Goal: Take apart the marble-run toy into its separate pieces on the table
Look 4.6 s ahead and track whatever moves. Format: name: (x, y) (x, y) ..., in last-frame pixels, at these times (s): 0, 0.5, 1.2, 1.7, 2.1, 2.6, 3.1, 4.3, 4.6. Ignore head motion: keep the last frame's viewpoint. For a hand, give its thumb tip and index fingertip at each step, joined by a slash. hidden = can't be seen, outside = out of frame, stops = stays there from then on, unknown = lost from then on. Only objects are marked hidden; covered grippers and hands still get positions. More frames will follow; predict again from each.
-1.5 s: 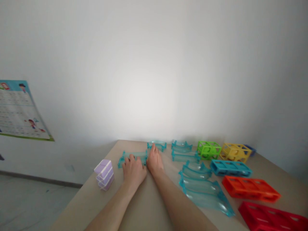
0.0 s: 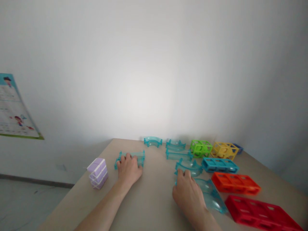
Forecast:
straight clear teal track: (130, 157) (137, 166) (142, 163) (147, 178) (148, 176) (148, 176) (146, 177) (145, 180) (144, 177)
left hand: (139, 165)/(136, 160) (147, 169)/(143, 167) (145, 152)/(145, 160) (141, 149)/(145, 167) (143, 149)/(146, 160) (135, 146)/(143, 155) (136, 148)/(147, 157) (146, 152)/(145, 155) (143, 150)/(142, 156)
right hand: (184, 185)/(179, 176) (150, 192)/(145, 181) (150, 180)/(155, 167) (145, 185)/(146, 177) (148, 183)/(150, 178) (149, 182)/(149, 176) (150, 174)/(145, 176) unknown

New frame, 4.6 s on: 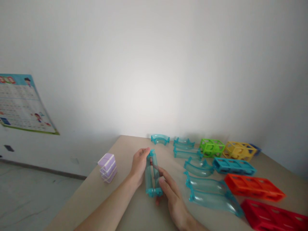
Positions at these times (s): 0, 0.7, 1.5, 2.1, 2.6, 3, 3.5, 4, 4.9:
straight clear teal track: (153, 175) (151, 173) (152, 173) (152, 165) (153, 165) (153, 169) (160, 162) (163, 162) (166, 157)
left hand: (151, 148)/(150, 154) (151, 148)/(149, 153) (150, 149)/(148, 154) (142, 152)/(144, 155) (146, 153)/(149, 156) (153, 152)/(155, 159) (156, 155)/(155, 151) (161, 166)/(163, 161) (162, 161)/(165, 156)

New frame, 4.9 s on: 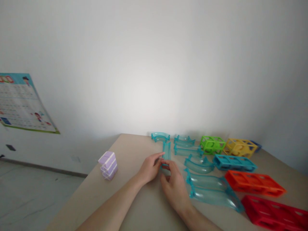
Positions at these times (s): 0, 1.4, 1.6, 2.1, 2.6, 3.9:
left hand: (163, 159)/(165, 153) (164, 166)/(171, 158) (164, 165)/(171, 156) (166, 165)/(170, 157) (166, 168)/(171, 158) (162, 165)/(167, 164)
right hand: (166, 176)/(161, 162) (166, 174)/(164, 161) (166, 175)/(163, 162) (167, 176)/(162, 162) (166, 178)/(163, 164) (178, 152)/(176, 146)

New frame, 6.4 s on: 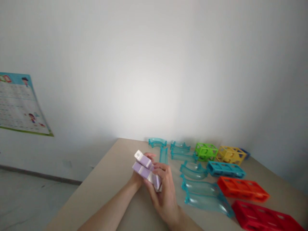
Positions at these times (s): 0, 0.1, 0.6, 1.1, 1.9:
purple and white twist puzzle: (146, 169) (152, 165) (153, 164) (152, 161) (152, 154)
left hand: (153, 161)/(155, 158) (154, 163)/(156, 157) (154, 158)/(155, 160) (153, 154)/(154, 158) (152, 159)/(148, 144)
right hand: (149, 177)/(152, 169) (157, 169)/(159, 166) (161, 166)/(148, 171) (149, 174)/(152, 169) (147, 182)/(151, 168)

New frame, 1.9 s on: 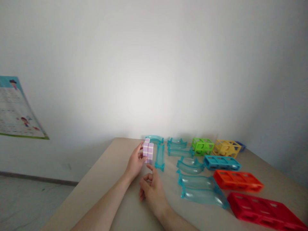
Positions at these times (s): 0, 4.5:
purple and white twist puzzle: (148, 151) (154, 148)
left hand: (147, 157)/(143, 142) (141, 160)/(144, 151)
right hand: (142, 180)/(146, 166) (205, 203)/(196, 185)

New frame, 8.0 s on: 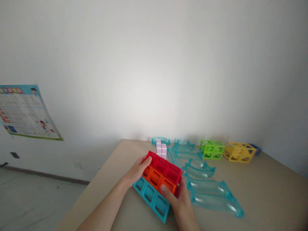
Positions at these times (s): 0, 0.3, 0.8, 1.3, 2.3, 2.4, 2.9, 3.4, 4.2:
long red frame block: (164, 167) (163, 166) (163, 165) (166, 169) (158, 153) (155, 152) (139, 158) (140, 168) (143, 173)
long orange frame block: (158, 180) (160, 179) (160, 179) (162, 181) (160, 169) (159, 166) (149, 169) (152, 175) (155, 178)
long blue frame block: (152, 198) (153, 196) (152, 195) (157, 202) (163, 189) (162, 185) (161, 182) (164, 184) (168, 181)
left hand: (152, 157)/(158, 159) (154, 157)/(159, 161) (153, 157)/(153, 162) (144, 150)/(148, 157) (151, 156)/(161, 158) (146, 155)/(157, 156) (143, 154)/(151, 152) (145, 150)/(154, 157) (151, 155)/(151, 158)
right hand: (167, 180)/(169, 169) (164, 178)/(172, 169) (164, 178)/(172, 170) (164, 179)/(169, 169) (181, 173)/(166, 164) (182, 168)/(163, 163) (160, 190)/(162, 169) (170, 179)/(162, 166) (164, 177)/(171, 169)

